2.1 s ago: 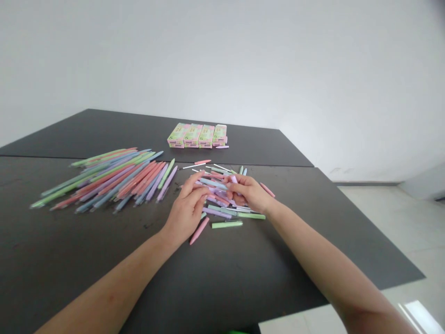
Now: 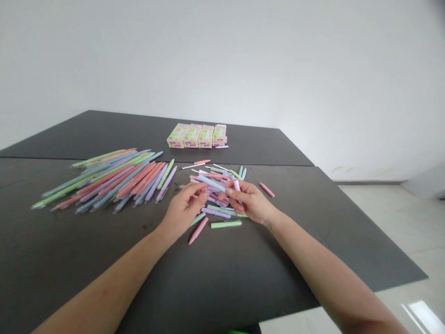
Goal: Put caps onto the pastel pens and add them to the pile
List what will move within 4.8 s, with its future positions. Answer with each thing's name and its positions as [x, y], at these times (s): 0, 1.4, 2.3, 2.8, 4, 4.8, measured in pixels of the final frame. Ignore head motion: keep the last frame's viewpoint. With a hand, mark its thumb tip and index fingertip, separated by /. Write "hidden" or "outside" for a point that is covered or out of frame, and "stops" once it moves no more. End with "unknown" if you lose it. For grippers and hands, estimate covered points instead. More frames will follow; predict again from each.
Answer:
light blue pen barrel: [212, 184] [193, 188] [192, 182] [199, 184] [214, 198] [215, 198]
white pen refill: hidden [245, 209] [232, 208] [227, 209] [238, 181] [239, 180]
left hand: [207, 194]/[210, 190] [198, 186]/[199, 191] [195, 186]/[196, 195] [202, 189]/[205, 190] [213, 204]/[221, 197] [215, 205]/[222, 200]
right hand: [227, 192]/[225, 192] [254, 185]/[250, 178] [237, 208]/[233, 211] [234, 209]/[235, 212] [242, 180]/[237, 180] [242, 180]/[238, 179]

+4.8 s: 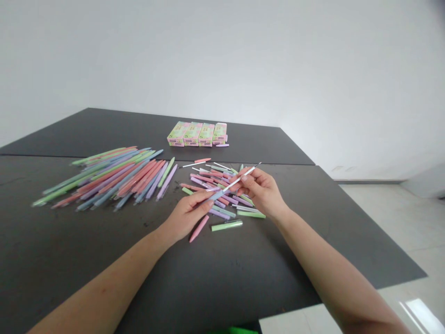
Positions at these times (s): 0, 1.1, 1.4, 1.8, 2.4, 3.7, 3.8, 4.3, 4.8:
light blue pen barrel: [216, 196] [217, 197] [215, 196] [207, 186] [206, 187] [208, 188] [208, 188] [209, 190] [214, 197]
white pen refill: [240, 178] [231, 189] [226, 191] [217, 177] [217, 177] [219, 182] [220, 182] [221, 184] [227, 192]
light blue pen cap: [245, 171] [245, 171] [245, 171] [245, 171] [245, 171] [248, 173] [250, 167] [252, 175] [247, 183]
left hand: [216, 203]/[223, 198] [216, 203]/[223, 194] [214, 202]/[220, 193] [206, 192]/[208, 184] [207, 192]/[208, 184] [206, 195]/[210, 185] [207, 195]/[210, 185] [207, 195]/[211, 186] [211, 202]/[218, 195]
right hand: [243, 178]/[239, 177] [235, 184]/[233, 183] [231, 187]/[231, 188] [257, 169]/[254, 168] [236, 189]/[229, 187] [251, 173]/[249, 172] [250, 171]/[248, 170] [249, 178]/[249, 178] [234, 187]/[238, 193]

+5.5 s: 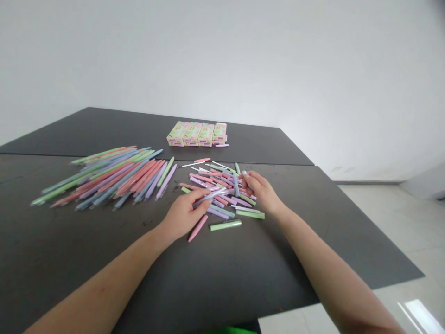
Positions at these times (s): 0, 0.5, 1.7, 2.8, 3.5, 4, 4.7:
light blue pen barrel: [207, 197] [187, 177] [184, 177] [170, 169] [175, 173] [178, 175] [179, 175]
white pen refill: [220, 191] [193, 169] [188, 169] [174, 160] [179, 164] [182, 166] [183, 166]
light blue pen cap: [245, 175] [251, 182] hidden hidden hidden hidden hidden
left hand: [211, 200]/[214, 195] [188, 180]/[190, 177] [186, 179]/[189, 182] [171, 172]/[176, 176] [176, 175]/[180, 179] [179, 176]/[183, 180] [180, 177]/[184, 180]
right hand: [244, 178]/[241, 182] [257, 184]/[251, 179] [222, 210]/[209, 200] [197, 200]/[186, 190] [218, 178]/[212, 166] [216, 188]/[208, 180] [213, 185]/[210, 179]

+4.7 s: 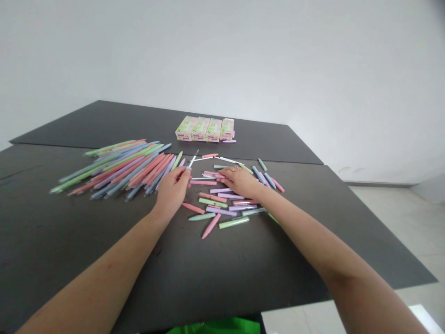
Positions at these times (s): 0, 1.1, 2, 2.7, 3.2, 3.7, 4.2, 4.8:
light blue pen barrel: [188, 169] [188, 169] [191, 169] [193, 172] [195, 172] stops
white pen refill: [193, 161] [192, 161] [196, 162] [198, 164] [199, 165] stops
left hand: [189, 171]/[193, 174] [189, 172]/[193, 177] [192, 173]/[195, 178] [194, 174]/[196, 176] [196, 175]/[197, 177] [198, 176]/[200, 179] stops
right hand: [221, 180]/[218, 174] [217, 172]/[210, 163] [240, 164]/[236, 162] [259, 169]/[253, 161] [262, 178]/[258, 170] [260, 180]/[253, 173] [262, 179]/[254, 174] [281, 170]/[278, 167]

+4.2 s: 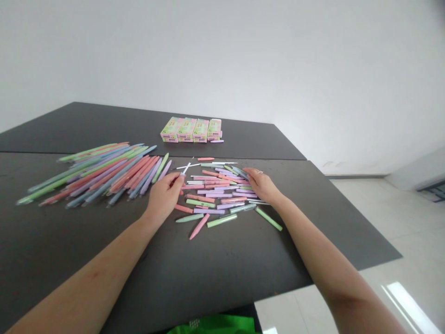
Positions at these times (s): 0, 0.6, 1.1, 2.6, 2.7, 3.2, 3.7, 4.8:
right hand: [249, 177]/[242, 172] [268, 167]/[265, 165] [244, 171]/[243, 169] [224, 181]/[217, 174] [224, 182]/[217, 175] [226, 183]/[219, 182] [221, 176]/[216, 169] [229, 184]/[220, 177]

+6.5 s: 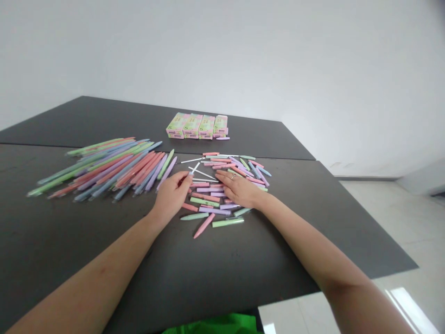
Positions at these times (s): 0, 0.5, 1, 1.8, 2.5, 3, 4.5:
right hand: [224, 188]/[215, 176] [221, 189]/[211, 175] [227, 192]/[216, 182] [237, 189]/[228, 189] [243, 176]/[239, 177] [251, 182]/[246, 181] [247, 176]/[239, 173]

